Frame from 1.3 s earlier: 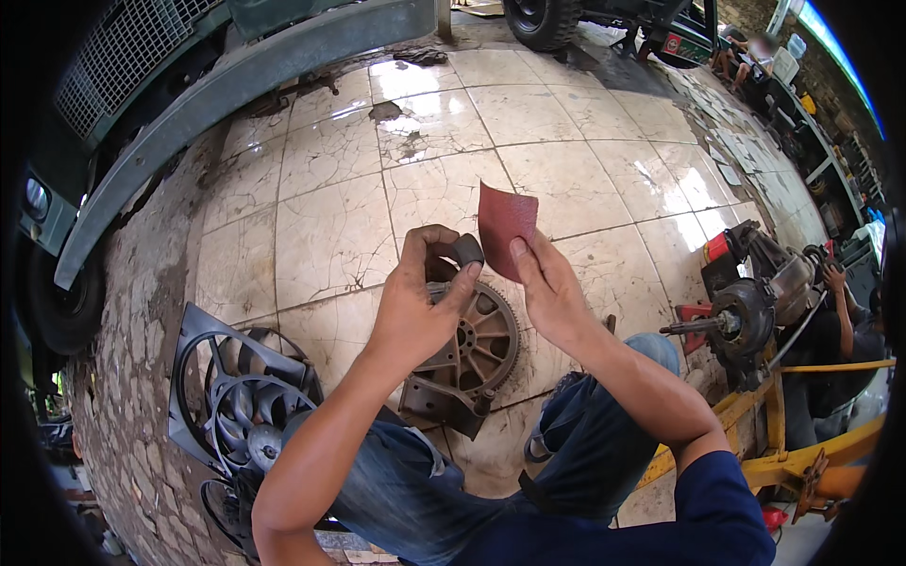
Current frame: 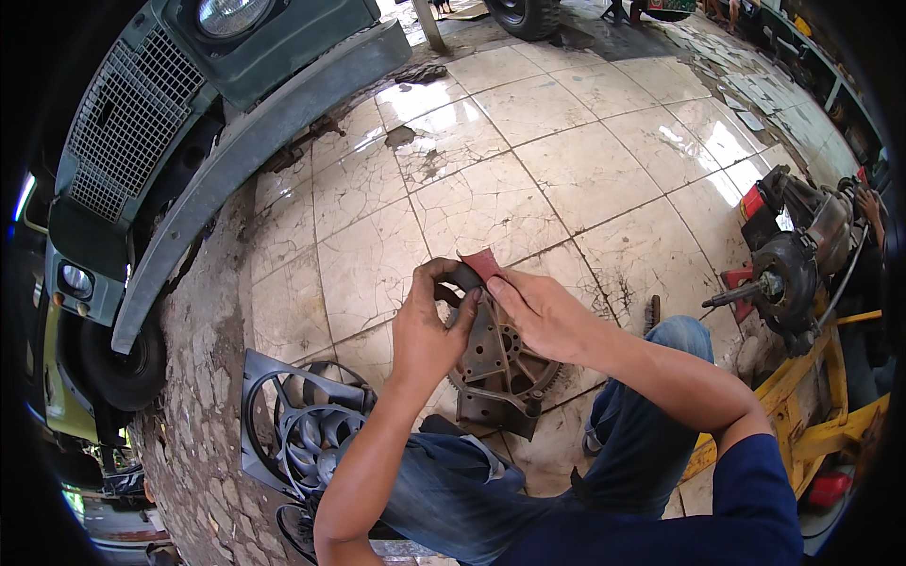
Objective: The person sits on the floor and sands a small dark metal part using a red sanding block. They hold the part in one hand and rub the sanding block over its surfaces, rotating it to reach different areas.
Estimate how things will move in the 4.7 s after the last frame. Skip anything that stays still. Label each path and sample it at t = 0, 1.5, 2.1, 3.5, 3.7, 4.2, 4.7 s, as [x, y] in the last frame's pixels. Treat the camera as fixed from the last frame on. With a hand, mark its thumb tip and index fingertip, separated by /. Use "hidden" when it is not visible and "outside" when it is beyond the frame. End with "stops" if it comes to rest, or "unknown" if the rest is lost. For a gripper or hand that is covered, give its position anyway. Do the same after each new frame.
small dark cylindrical bushing: [464, 277] [484, 275] [493, 281] [503, 296] [477, 277] [495, 290] [471, 267]
red sandpaper piece: [483, 265] [506, 276] [509, 273] [501, 269] [503, 282] [500, 270] [501, 278]
left hand: [471, 297]/[448, 270] [485, 296]/[465, 263] [493, 300]/[473, 265] [507, 310]/[485, 281] [487, 296]/[463, 267] [498, 309]/[480, 275] [478, 286]/[458, 259]
right hand: [492, 283]/[479, 279] [499, 264]/[488, 286] stops

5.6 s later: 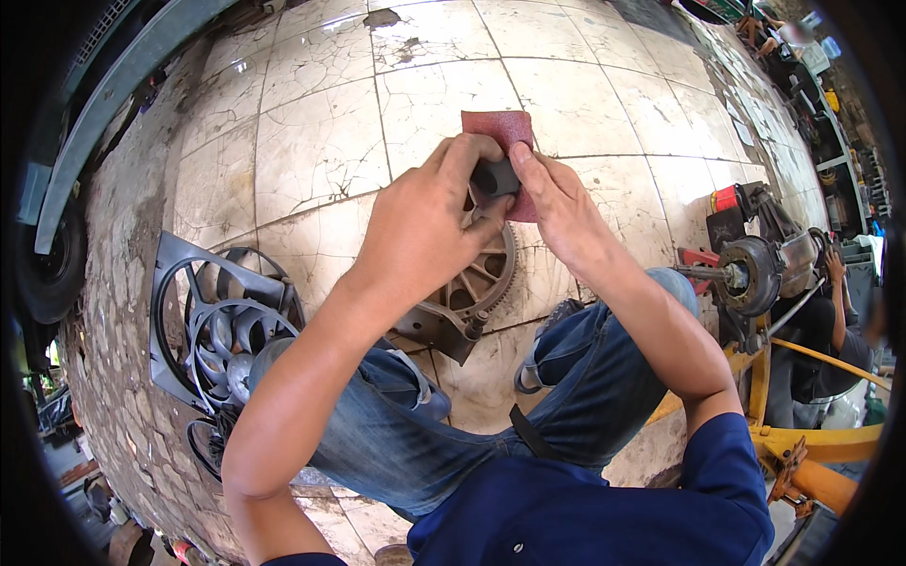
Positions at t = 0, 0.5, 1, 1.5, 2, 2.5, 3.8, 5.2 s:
small dark cylindrical bushing: [495, 175] [500, 171] [487, 155] [488, 150] [465, 133] [468, 138] stops
red sandpaper piece: [507, 149] [512, 134] [513, 132] [519, 118] [529, 126] [527, 128] [517, 135] [501, 143]
left hand: [494, 196]/[479, 151] [496, 201]/[482, 155] [486, 184]/[466, 143] [482, 178]/[475, 127] [465, 163]/[461, 107] [473, 169]/[463, 102] [478, 163]/[461, 142] [478, 165]/[458, 144]
right hand: [518, 135]/[476, 161] [525, 131]/[483, 149] [527, 131]/[486, 140] [514, 145]/[491, 143] [549, 115]/[506, 128] [534, 129]/[503, 129] [516, 154]/[498, 127] [514, 169]/[487, 110]

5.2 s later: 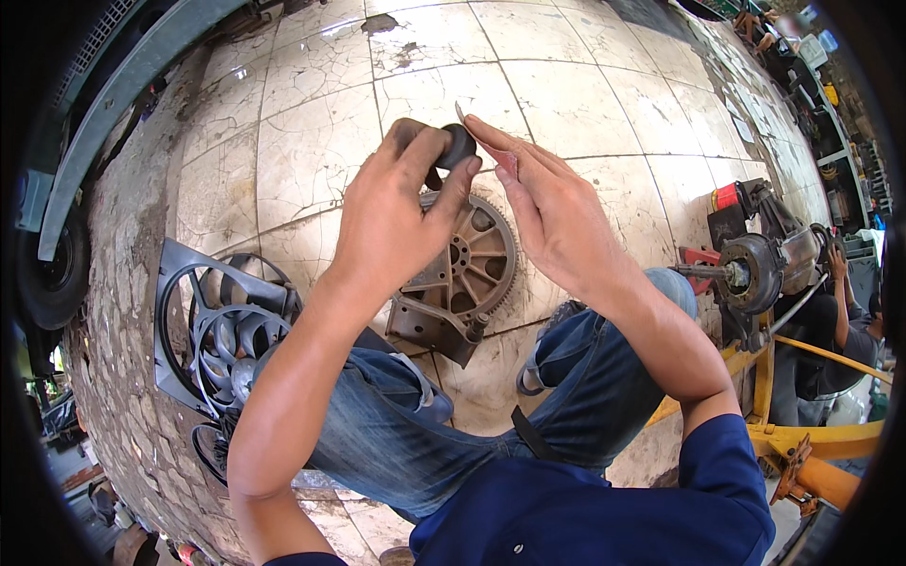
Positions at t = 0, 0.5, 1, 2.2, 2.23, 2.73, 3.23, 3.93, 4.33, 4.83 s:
small dark cylindrical bushing: [456, 146] [473, 157] [457, 146] [468, 170] [468, 169] [456, 168] [468, 170] [457, 157] [453, 150] [450, 157]
red sandpaper piece: [491, 147] [493, 140] [490, 143] [482, 153] [481, 153] [472, 153] [479, 146] [485, 146] [487, 143] [480, 150]
left hand: [470, 169]/[450, 149] [479, 180]/[461, 158] [468, 171]/[449, 150] [474, 189]/[453, 172] [473, 187]/[452, 170] [466, 184]/[450, 173] [474, 181]/[457, 164] [469, 173]/[454, 157] stops
right hand: [505, 172]/[476, 115] [502, 167]/[477, 118] [505, 172]/[481, 123] [499, 184]/[472, 133] [499, 183]/[471, 133] [495, 177]/[465, 133] [499, 173]/[471, 131] [500, 166]/[472, 131] [502, 166]/[474, 132] [495, 170]/[468, 139]

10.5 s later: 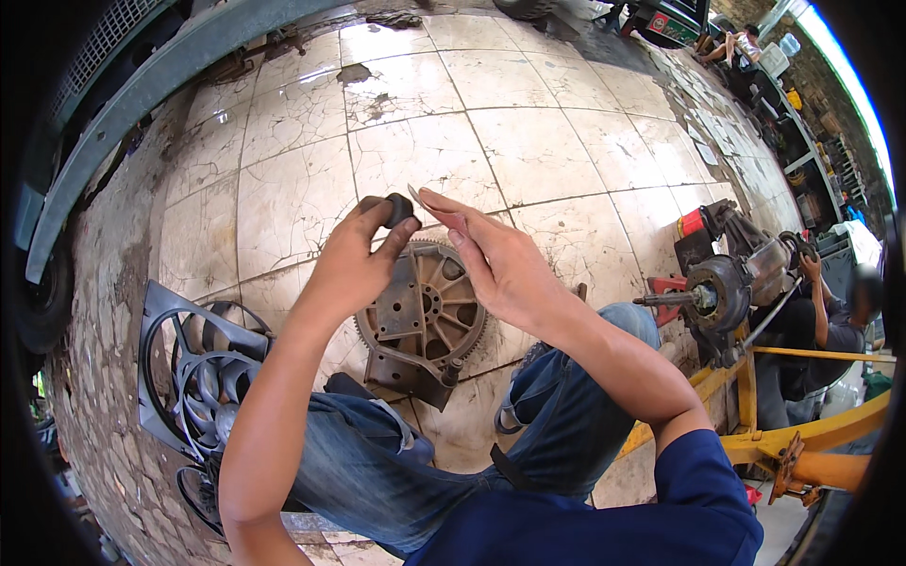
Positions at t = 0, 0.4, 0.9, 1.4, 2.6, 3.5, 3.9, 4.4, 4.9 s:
small dark cylindrical bushing: [398, 211] [408, 217] [408, 216] [420, 211] [415, 212] [413, 208] [417, 215] [428, 210] [417, 206]
red sandpaper piece: [440, 214] [442, 214] [436, 207] [453, 200] [454, 190] stops
left hand: [413, 223]/[399, 214] [408, 229]/[410, 226] [416, 232]/[414, 229] [431, 240]/[413, 221] [423, 235]/[409, 218] [419, 228]/[413, 208] [425, 233]/[416, 215] [431, 230]/[419, 213] [426, 233]/[413, 221]

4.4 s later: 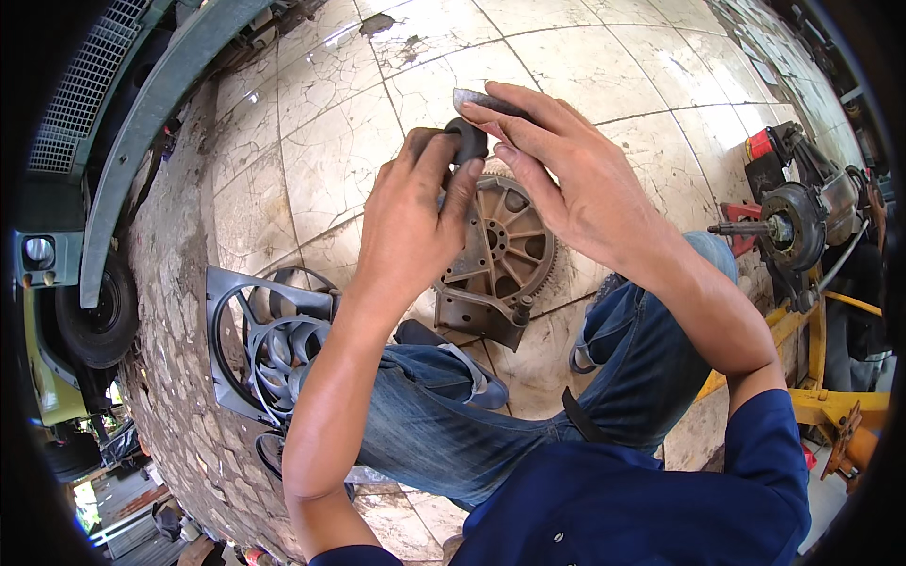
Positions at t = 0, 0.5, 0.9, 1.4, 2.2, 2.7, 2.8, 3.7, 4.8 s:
small dark cylindrical bushing: [466, 141] [453, 139] [464, 150] [461, 140] [442, 129] [446, 142] [451, 149] [445, 146] [481, 159]
red sandpaper piece: [488, 110] [485, 114] [484, 117] [493, 105] [491, 117] [452, 126] [452, 130] [475, 139] [505, 153]
left hand: [472, 163]/[457, 146] [467, 167]/[454, 156] [470, 173]/[454, 157] [461, 166]/[460, 146] [458, 159]/[416, 114] [474, 164]/[443, 126] [476, 167]/[448, 131] [467, 174]/[436, 145] [483, 178]/[456, 139]
right hand: [504, 153]/[472, 113] [504, 155]/[469, 119] [505, 154]/[471, 122] [511, 133]/[477, 101] [507, 141]/[474, 105] [490, 168]/[450, 120] [489, 170]/[450, 120] [488, 163]/[462, 125] [497, 144]/[477, 140]

